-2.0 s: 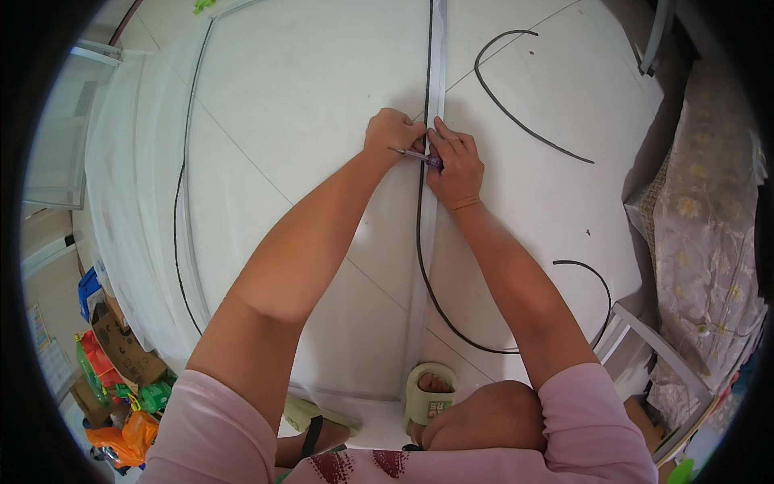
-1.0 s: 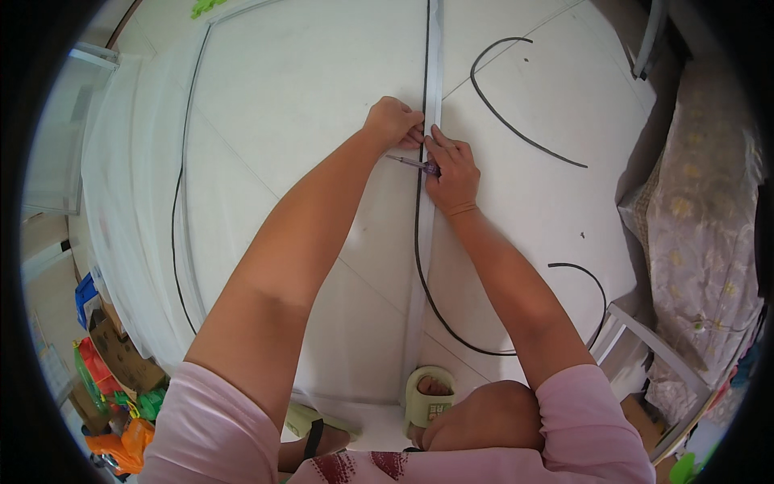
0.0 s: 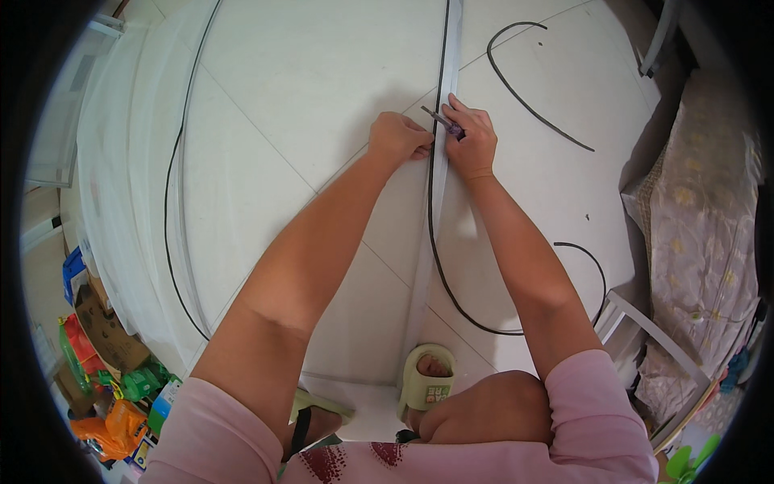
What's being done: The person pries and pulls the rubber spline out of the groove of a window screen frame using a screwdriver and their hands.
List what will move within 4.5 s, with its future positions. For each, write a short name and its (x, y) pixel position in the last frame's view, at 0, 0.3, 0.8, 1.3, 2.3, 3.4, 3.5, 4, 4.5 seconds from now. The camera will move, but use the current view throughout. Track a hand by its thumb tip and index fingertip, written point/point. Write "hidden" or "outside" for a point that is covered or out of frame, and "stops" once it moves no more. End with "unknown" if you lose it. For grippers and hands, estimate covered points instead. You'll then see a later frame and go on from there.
purple-handled screwdriver: (446, 123) (452, 129) (468, 137) (453, 136) (456, 131) (443, 131) (449, 134) (442, 135) (451, 131)
left hand: (432, 138)/(425, 141) (426, 140)/(420, 142) (430, 145)/(424, 144) (430, 147)/(422, 148) (428, 155)/(420, 157) (426, 169)/(420, 174) (426, 167)/(419, 174) (428, 180)/(419, 183) (426, 177)/(419, 182)
right hand: (453, 126)/(445, 108) (440, 147)/(442, 140) (443, 152)/(450, 154) (440, 155)/(442, 152) (435, 152)/(444, 157) (434, 158)/(444, 159) (434, 160)/(445, 161) stops

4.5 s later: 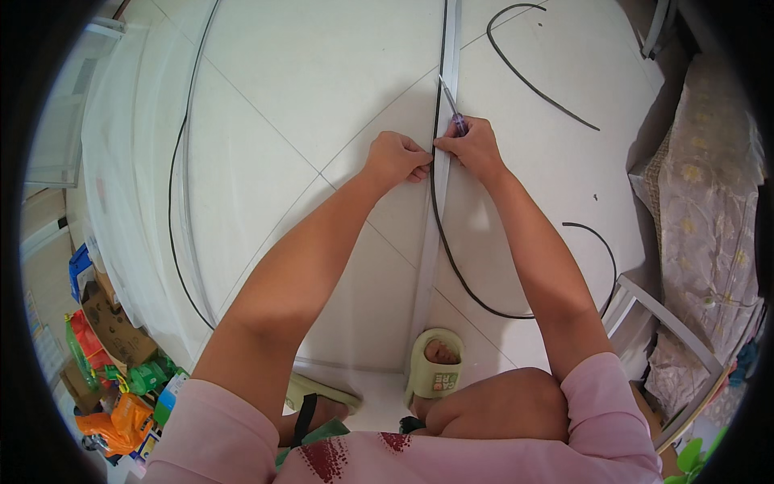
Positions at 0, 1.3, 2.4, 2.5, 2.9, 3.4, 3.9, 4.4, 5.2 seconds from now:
purple-handled screwdriver: (455, 110) (463, 130) (460, 133) (455, 141) (449, 165) (464, 177) (455, 168) (458, 143) (458, 150)
left hand: (430, 157)/(424, 163) (430, 165)/(422, 169) (433, 178)/(422, 180) (433, 178)/(422, 180) (433, 180)/(422, 181) (425, 176)/(422, 179) (431, 174)/(426, 178) (435, 176)/(425, 180) (431, 184)/(426, 188)
right hand: (438, 144)/(451, 144) (437, 156)/(455, 162) (461, 149)/(465, 122) (454, 153)/(454, 127) (449, 185)/(447, 151) (453, 188)/(461, 189) (439, 185)/(441, 195) (441, 168)/(450, 173) (441, 178)/(458, 183)

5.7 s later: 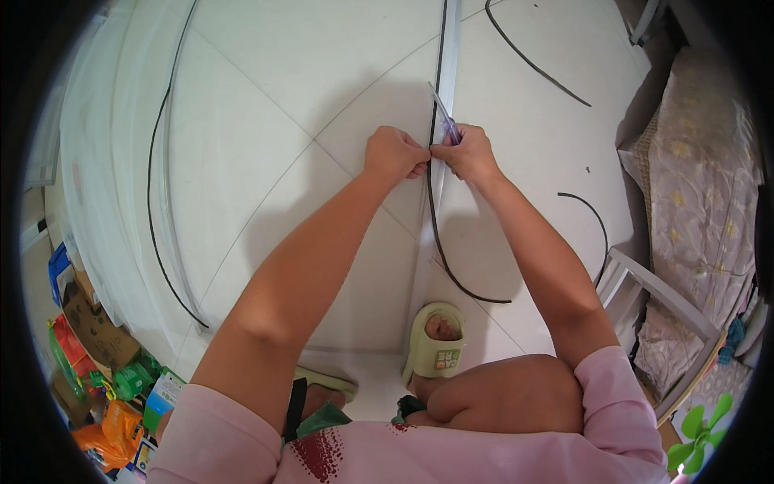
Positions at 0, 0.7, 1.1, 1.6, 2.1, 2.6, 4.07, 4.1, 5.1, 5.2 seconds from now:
purple-handled screwdriver: (446, 117) (452, 125) (444, 128) (451, 136) (448, 136) (444, 140) (447, 146) (449, 145) stops
long black rubber spline: (431, 143) (431, 145) (431, 147) (432, 147) (432, 149) (431, 152) (433, 162) stops
left hand: (428, 154)/(420, 160) (426, 163)/(421, 166) (425, 163)/(418, 167) (425, 167)/(419, 170) (426, 173)/(418, 177) (426, 177)/(419, 180) (425, 191)/(415, 192) (425, 190)/(414, 191) (425, 204)/(417, 205) (424, 205)/(419, 206)
right hand: (432, 150)/(449, 153) (432, 158)/(450, 161) (430, 160)/(447, 163) (432, 168)/(448, 169) (432, 170)/(447, 170) (432, 173)/(447, 175) (432, 180)/(449, 183) (432, 179)/(449, 182) (433, 188)/(453, 185) (433, 189)/(453, 186)

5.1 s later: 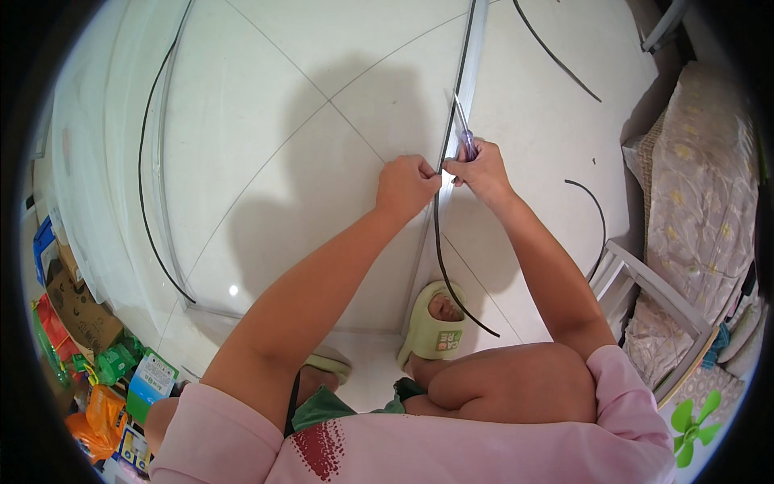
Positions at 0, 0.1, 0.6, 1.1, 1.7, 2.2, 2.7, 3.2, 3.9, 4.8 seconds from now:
purple-handled screwdriver: (464, 127) (464, 128) (464, 133) (448, 138) (480, 162) (470, 167) (464, 171) (465, 203) (469, 201) (461, 197)
left hand: (434, 179)/(426, 180) (434, 180)/(427, 181) (437, 177)/(430, 181) (430, 185)/(422, 188) (429, 188)/(421, 188) (430, 190)/(422, 187) (435, 192)/(423, 191) (428, 190)/(424, 190) (424, 200)/(423, 154) (398, 195)/(426, 178)
right hand: (444, 164)/(464, 162) (444, 165)/(465, 163) (445, 167)/(464, 170) (436, 174)/(452, 177) (462, 188)/(462, 191) (442, 189)/(451, 192) (438, 191)/(447, 200) (439, 222)/(445, 230) (445, 212)/(444, 226) (433, 210)/(442, 227)

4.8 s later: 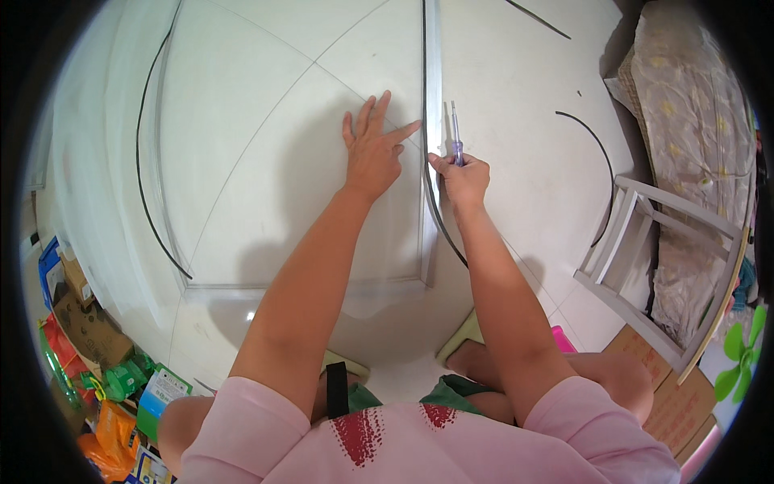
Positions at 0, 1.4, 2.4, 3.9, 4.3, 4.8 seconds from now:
purple-handled screwdriver: (457, 138) (446, 128) (437, 126) (436, 120) (438, 124) (439, 126)
left hand: (395, 147)/(419, 124) (414, 127)/(412, 121) (416, 123)/(406, 126) (418, 138)/(410, 136) (415, 144)/(404, 143) (419, 144)/(409, 143)
right hand: (432, 156)/(444, 171) (434, 144)/(436, 148) (425, 141)/(435, 155) (422, 146)/(433, 152) (420, 150)/(433, 156) (423, 154)/(435, 157)

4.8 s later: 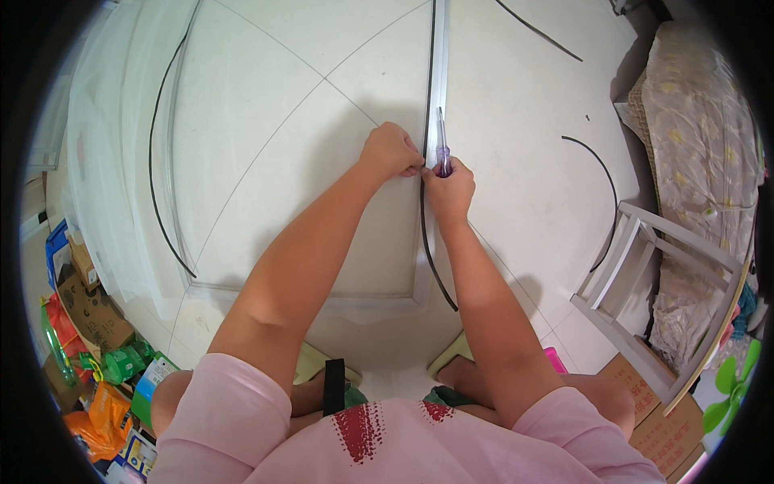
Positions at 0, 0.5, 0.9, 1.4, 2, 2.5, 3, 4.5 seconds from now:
purple-handled screwdriver: (443, 145) (462, 132) (464, 173) (462, 204) (456, 201) (452, 196) (452, 197) (457, 159)
left hand: (421, 162)/(411, 161) (425, 143)/(416, 140) (424, 182)/(409, 178) (418, 209)/(413, 178) (401, 217)/(412, 180) (395, 200)/(407, 177) (400, 208)/(429, 186) (421, 198)/(408, 195)
right hand: (425, 171)/(436, 176) (438, 159)/(445, 162) (440, 194)/(447, 197) (439, 221)/(442, 227) (434, 220)/(437, 227) (435, 219)/(438, 225) (433, 218)/(440, 224) (429, 174)/(433, 190)

